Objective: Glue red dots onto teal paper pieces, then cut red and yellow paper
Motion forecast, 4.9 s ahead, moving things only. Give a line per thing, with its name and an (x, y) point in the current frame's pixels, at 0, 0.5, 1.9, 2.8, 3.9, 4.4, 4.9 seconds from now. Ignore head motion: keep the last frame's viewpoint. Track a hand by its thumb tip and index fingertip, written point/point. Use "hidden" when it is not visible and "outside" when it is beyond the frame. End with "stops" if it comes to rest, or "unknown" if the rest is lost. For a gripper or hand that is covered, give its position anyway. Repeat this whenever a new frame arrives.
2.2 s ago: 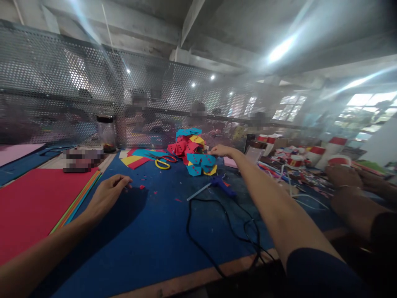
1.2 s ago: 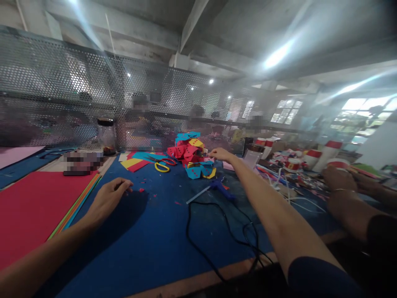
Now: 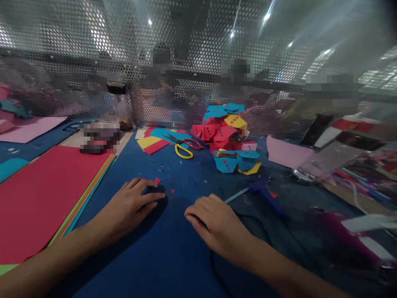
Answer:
left hand: (154, 200)/(165, 195) (155, 203)/(165, 199) (153, 199)/(163, 197) (157, 197)/(160, 179) (155, 178)/(157, 182) stops

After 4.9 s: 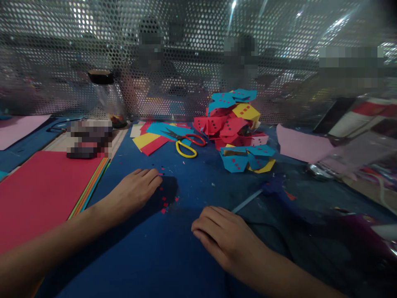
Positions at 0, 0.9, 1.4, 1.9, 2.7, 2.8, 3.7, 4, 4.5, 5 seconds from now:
left hand: (153, 184)/(158, 188) (154, 183)/(158, 186) (155, 182)/(158, 185) (155, 185)/(158, 187) (153, 178)/(155, 180) (152, 177)/(154, 178) (156, 187)/(158, 189) stops

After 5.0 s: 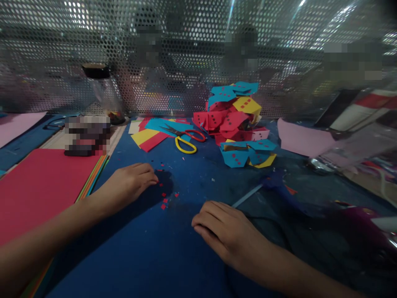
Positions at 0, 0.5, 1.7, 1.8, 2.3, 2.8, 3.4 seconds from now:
red paper sheet: (39, 192) (39, 192) (39, 192) (39, 192) (39, 192) (39, 192) (26, 209)
left hand: (154, 180)/(157, 183) (154, 181)/(157, 183) (153, 176)/(150, 180) (152, 175)/(152, 177) (84, 208)/(94, 188) (32, 247)/(34, 213) (17, 273)/(36, 239)

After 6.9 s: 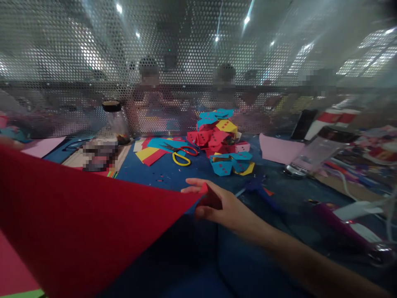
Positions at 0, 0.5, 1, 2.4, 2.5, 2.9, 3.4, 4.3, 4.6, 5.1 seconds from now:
red paper sheet: (87, 219) (107, 177) (156, 204) (144, 195) stops
right hand: (193, 209)/(187, 185) (230, 168)/(223, 169) (199, 241)/(189, 241) (198, 212)/(197, 205) (200, 213)/(198, 200) (205, 211)/(201, 200) (205, 207)/(202, 203) (209, 204)/(206, 204) (209, 203)/(206, 204) (213, 197)/(209, 200)

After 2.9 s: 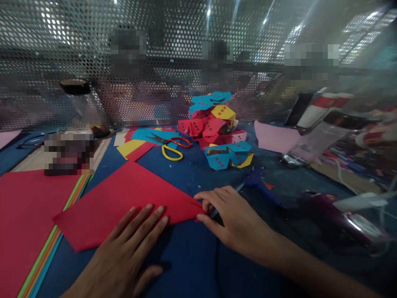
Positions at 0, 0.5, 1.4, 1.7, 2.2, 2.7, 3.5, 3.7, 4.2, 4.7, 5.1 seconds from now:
left hand: (163, 264)/(171, 220) (163, 253)/(169, 211) (156, 246)/(168, 213) (155, 245)/(166, 212) (157, 246)/(167, 213) (157, 246)/(167, 213) (156, 246)/(166, 212) (156, 246)/(166, 211) (156, 248)/(168, 214) stops
right hand: (201, 214)/(196, 202) (201, 210)/(198, 205) (205, 206)/(202, 205) (206, 205)/(203, 206) (211, 197)/(205, 200) (208, 202)/(206, 204) (208, 203)/(206, 207) stops

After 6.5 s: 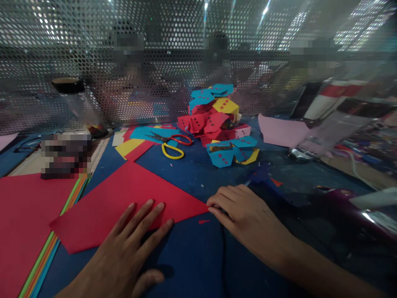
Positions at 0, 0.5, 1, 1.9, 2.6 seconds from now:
left hand: (165, 277)/(174, 223) (170, 278)/(175, 222) (171, 286)/(177, 223) (186, 292)/(188, 218) (186, 282)/(188, 222)

